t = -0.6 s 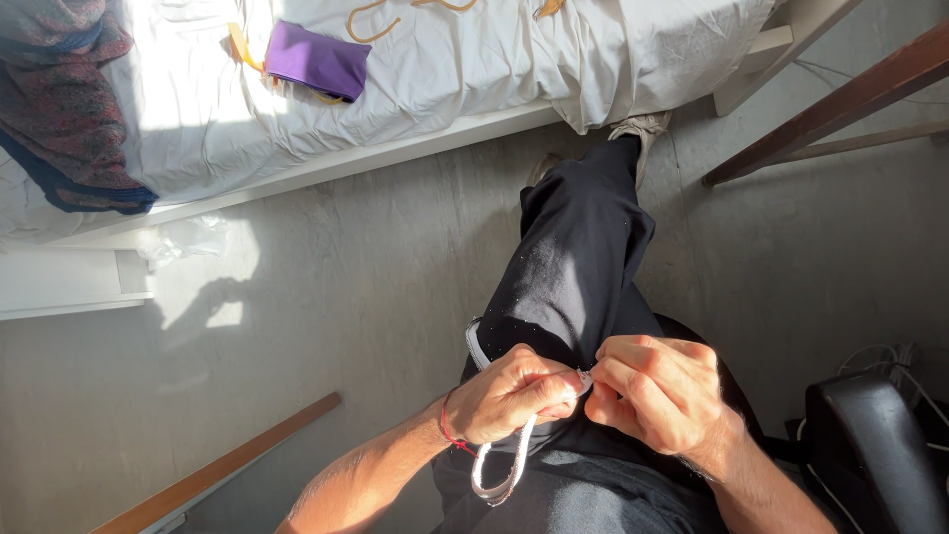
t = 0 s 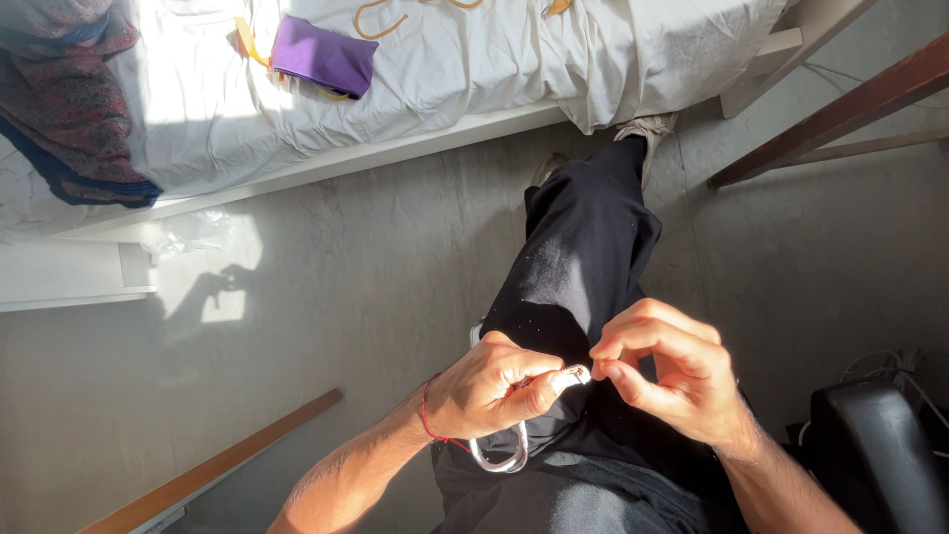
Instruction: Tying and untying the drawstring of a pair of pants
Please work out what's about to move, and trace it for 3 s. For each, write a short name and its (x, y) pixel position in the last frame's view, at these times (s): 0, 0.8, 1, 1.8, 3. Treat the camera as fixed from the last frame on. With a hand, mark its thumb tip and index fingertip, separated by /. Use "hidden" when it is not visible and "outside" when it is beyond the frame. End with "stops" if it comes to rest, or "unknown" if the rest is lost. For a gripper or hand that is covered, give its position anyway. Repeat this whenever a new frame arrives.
white drawstring: (522, 439) (542, 461) (526, 452) (589, 414) (553, 466)
left hand: (561, 379)/(512, 393) (590, 404)/(538, 418) (567, 399)/(517, 409) (553, 397)/(529, 398) (591, 432)/(583, 418)
right hand: (603, 364)/(597, 358) (608, 375)/(612, 386) (618, 380)/(621, 386) (609, 414)/(608, 409) (595, 415)/(592, 391)

